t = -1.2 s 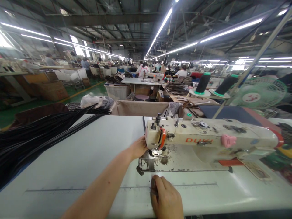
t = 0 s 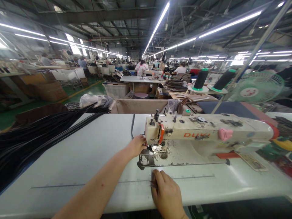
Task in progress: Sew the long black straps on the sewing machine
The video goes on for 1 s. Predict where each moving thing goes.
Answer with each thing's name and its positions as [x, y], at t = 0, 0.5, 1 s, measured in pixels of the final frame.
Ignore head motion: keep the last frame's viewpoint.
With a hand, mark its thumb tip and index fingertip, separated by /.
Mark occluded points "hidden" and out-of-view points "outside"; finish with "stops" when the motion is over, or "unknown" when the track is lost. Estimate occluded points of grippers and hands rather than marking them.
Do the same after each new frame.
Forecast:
long black strap: [132, 128] [133, 128] [128, 133]
left hand: [145, 147]/[148, 145] [145, 147]/[147, 146] [144, 154]/[147, 152]

